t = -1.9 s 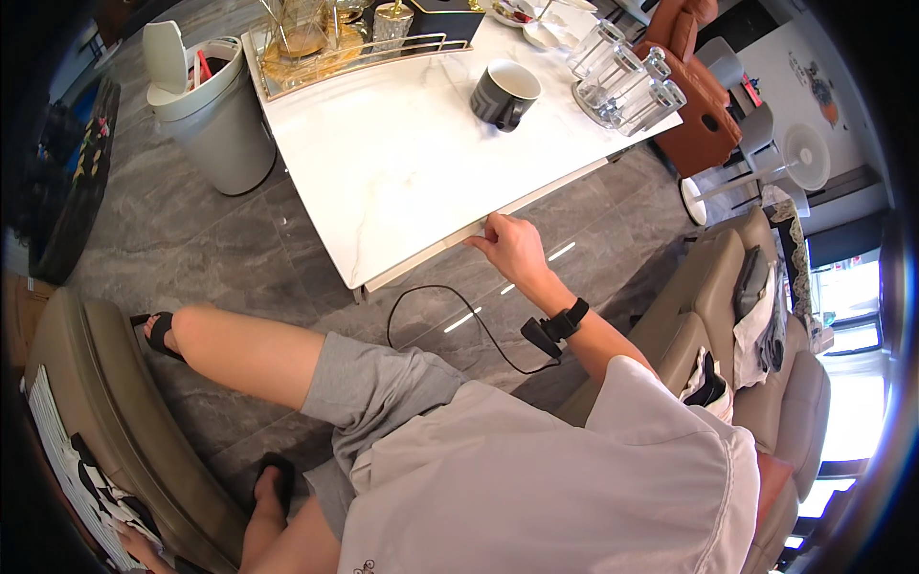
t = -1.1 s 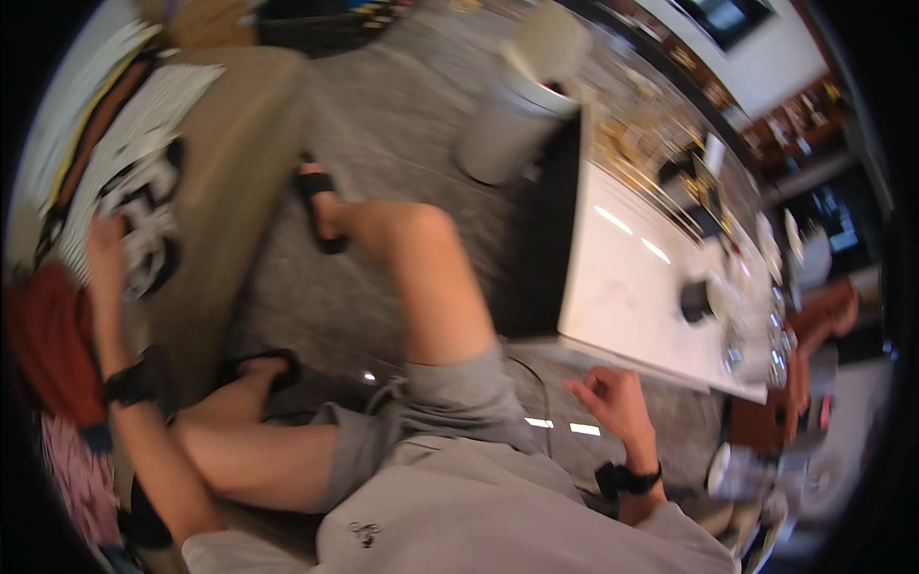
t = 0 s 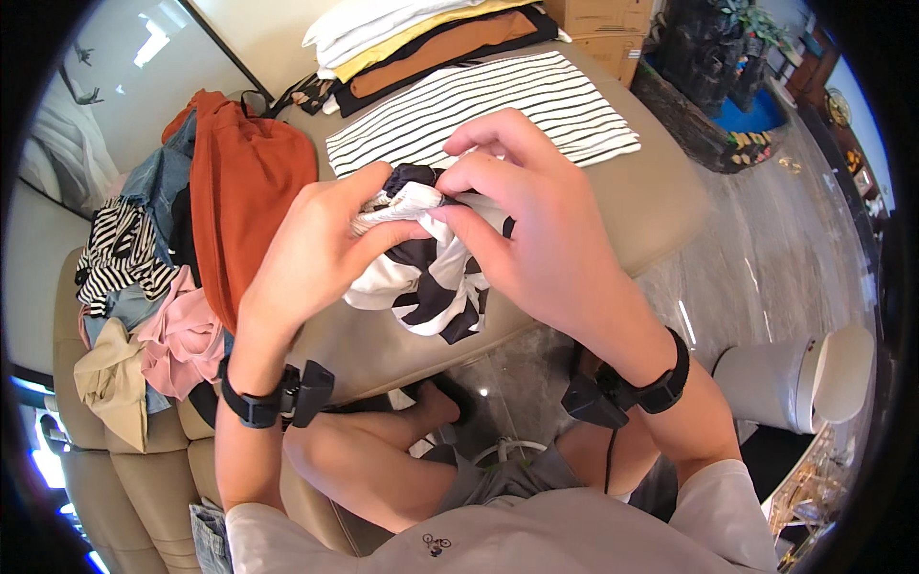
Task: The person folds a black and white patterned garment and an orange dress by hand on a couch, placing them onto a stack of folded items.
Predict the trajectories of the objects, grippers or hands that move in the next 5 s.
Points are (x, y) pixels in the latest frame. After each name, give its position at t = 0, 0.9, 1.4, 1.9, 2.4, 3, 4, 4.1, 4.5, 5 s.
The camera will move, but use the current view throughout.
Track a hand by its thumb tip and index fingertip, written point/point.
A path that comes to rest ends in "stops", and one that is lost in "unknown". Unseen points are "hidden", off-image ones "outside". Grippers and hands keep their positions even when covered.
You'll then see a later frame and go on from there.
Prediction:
black and white heart-print garment: (424, 255) (451, 82) (388, 8) (341, 344) (293, 321) (537, 188) (480, 105) (476, 133) (471, 154) (467, 123)
left hand: (416, 230)/(383, 206) (454, 24)/outside unknown
right hand: (453, 209)/(461, 192) (470, 134)/(490, 80) (538, 154)/(552, 104) (557, 334)/(547, 300) (586, 288)/(586, 278) (739, 156)/(745, 149) (583, 4)/(584, 4) (546, 30)/(546, 32) (527, 61)/(529, 63) (551, 78)/(539, 45)

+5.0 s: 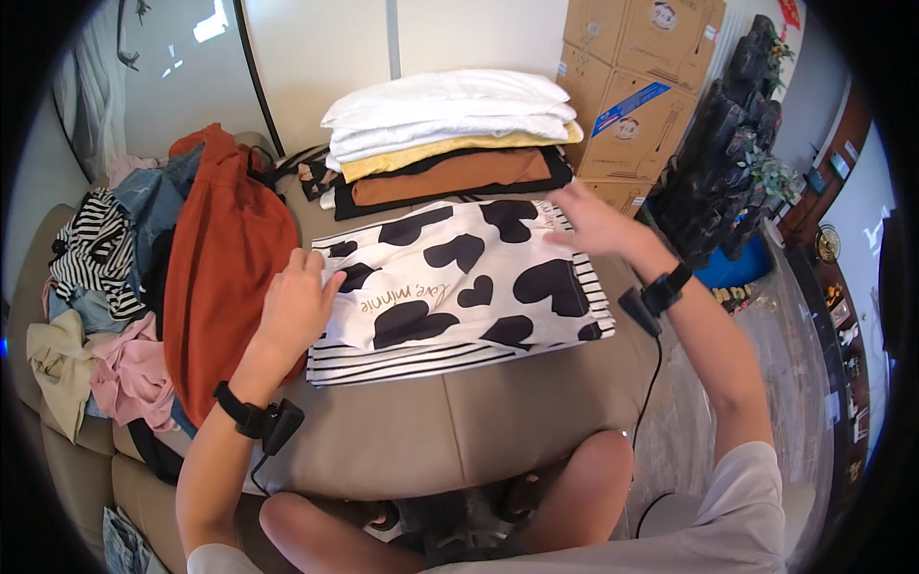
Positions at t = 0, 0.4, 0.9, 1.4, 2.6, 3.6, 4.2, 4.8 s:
black and white heart-print garment: (452, 276) (452, 282) (451, 279) (450, 297) (470, 325) (474, 330) (518, 424) hidden
striped top with white hood: (431, 360) (431, 360) (431, 360) (451, 386) (458, 424) (462, 407) (488, 565) (463, 88)
left hand: (335, 279)/(317, 269) (347, 372)/(343, 306) (350, 339)/(357, 302) (355, 361)/(359, 342) (310, 403)/(334, 370) (331, 372)/(340, 359) (279, 422)/(269, 395) (337, 26)/(349, 30)
right hand: (549, 240)/(548, 200) (578, 360)/(555, 311) (537, 321)/(526, 294) (562, 342)/(555, 320) (605, 366)/(600, 316) (599, 331)/(580, 317) (700, 334)/(697, 303) (560, 31)/(556, 38)

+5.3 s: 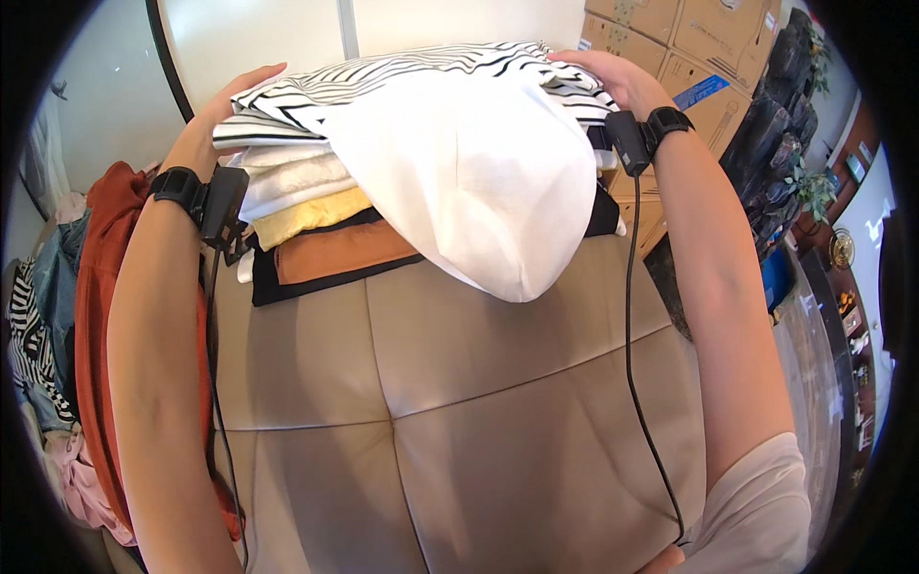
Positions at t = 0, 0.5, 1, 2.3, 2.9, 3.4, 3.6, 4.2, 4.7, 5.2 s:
striped top with white hood: (438, 129) (428, 120) (449, 103) (439, 92) (446, 98) (420, 91) stops
orange dress: (103, 287) (103, 287) (103, 287) (103, 287) (103, 287) (103, 287) (103, 287) (130, 440) (183, 478) (356, 519)
left hand: (278, 65)/(292, 75) (231, 112)/(222, 102) (362, 156)/(402, 120) (358, 39)/(354, 29) (319, 89)/(297, 79) (120, 349)/(90, 307) (150, 426)/(132, 398) (130, 442)/(125, 445) (322, 545)/(307, 540) outside
right hand: (548, 58)/(544, 73) (596, 82)/(606, 64) (578, 130)/(553, 108) (501, 57)/(521, 58) (555, 79)/(569, 78) (746, 180)/(752, 171) (831, 326)/(831, 310) (477, 525)/(471, 516) (475, 515)/(473, 503) (480, 522)/(471, 498)

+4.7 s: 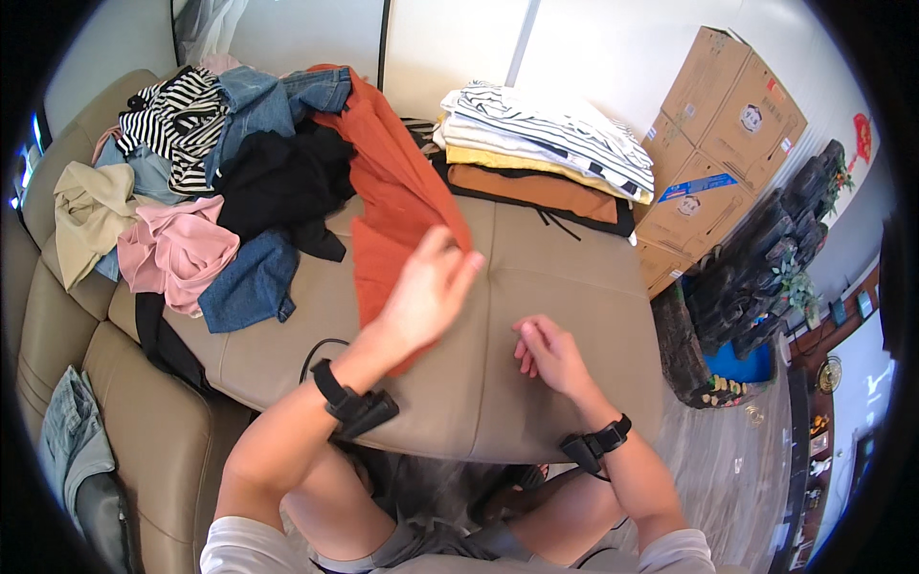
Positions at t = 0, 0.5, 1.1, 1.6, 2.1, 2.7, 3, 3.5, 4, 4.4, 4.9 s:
orange dress: (402, 215) (465, 296) (529, 285) (450, 311) (477, 310) (506, 309) (485, 317) (492, 316) (471, 334) (493, 343) (497, 294)
left hand: (477, 266)/(451, 279) (527, 377)/(501, 367) (441, 306)/(416, 307) (428, 273)/(401, 300) (351, 203)/(370, 194) (462, 278)/(439, 276) (415, 267)/(401, 255) (470, 287)/(460, 285) (540, 446)/(540, 437) (399, 272)/(396, 246) (338, 187)/(335, 175)
right hand: (519, 335)/(514, 338) (521, 339)/(520, 324) (617, 309)/(615, 284) (485, 442)/(459, 435) (563, 344)/(558, 325) (655, 294)/(654, 288) (615, 303)/(626, 284) (565, 325)/(574, 308) (517, 378)/(518, 348) (597, 344)/(610, 336) (660, 305)/(669, 300)

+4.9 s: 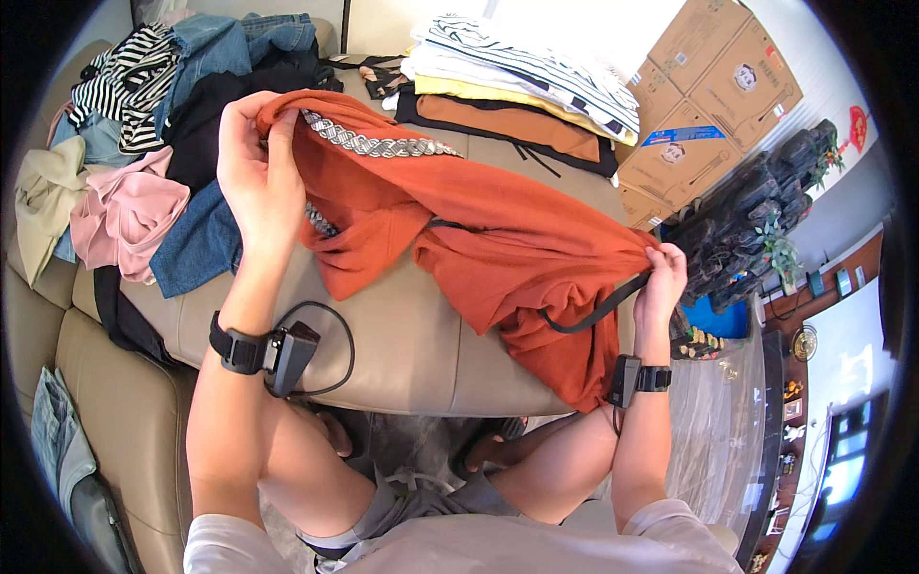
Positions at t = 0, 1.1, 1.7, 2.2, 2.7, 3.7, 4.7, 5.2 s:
orange dress: (474, 230) (480, 271) (477, 287) (496, 280) (494, 288) (518, 190) hidden hidden
left hand: (293, 113)/(289, 100) (428, 233)/(404, 221) (464, 282)/(496, 265) (393, 210)/(404, 202) (404, 313)/(409, 266) (282, 5)/outside unknown
right hand: (648, 250)/(658, 246) (464, 321)/(480, 313) (538, 285)/(541, 265) (622, 242)/(625, 243) (595, 239)/(587, 250) (683, 142)/(689, 139) unknown

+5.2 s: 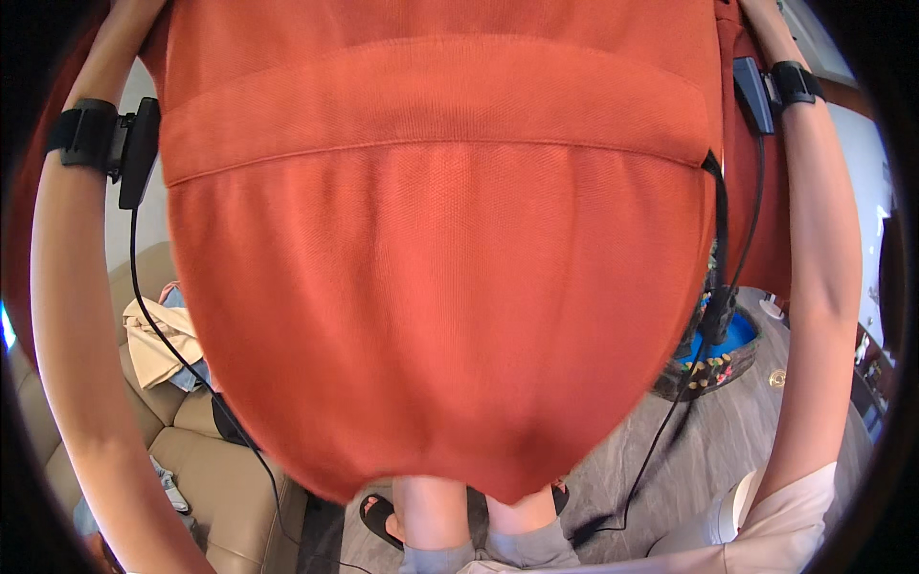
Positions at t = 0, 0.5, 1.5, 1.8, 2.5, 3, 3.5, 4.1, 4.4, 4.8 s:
orange dress: (456, 210) (463, 260) (454, 418) (459, 402) (456, 413) (457, 407) (455, 403) (458, 409) (458, 403) (459, 413)

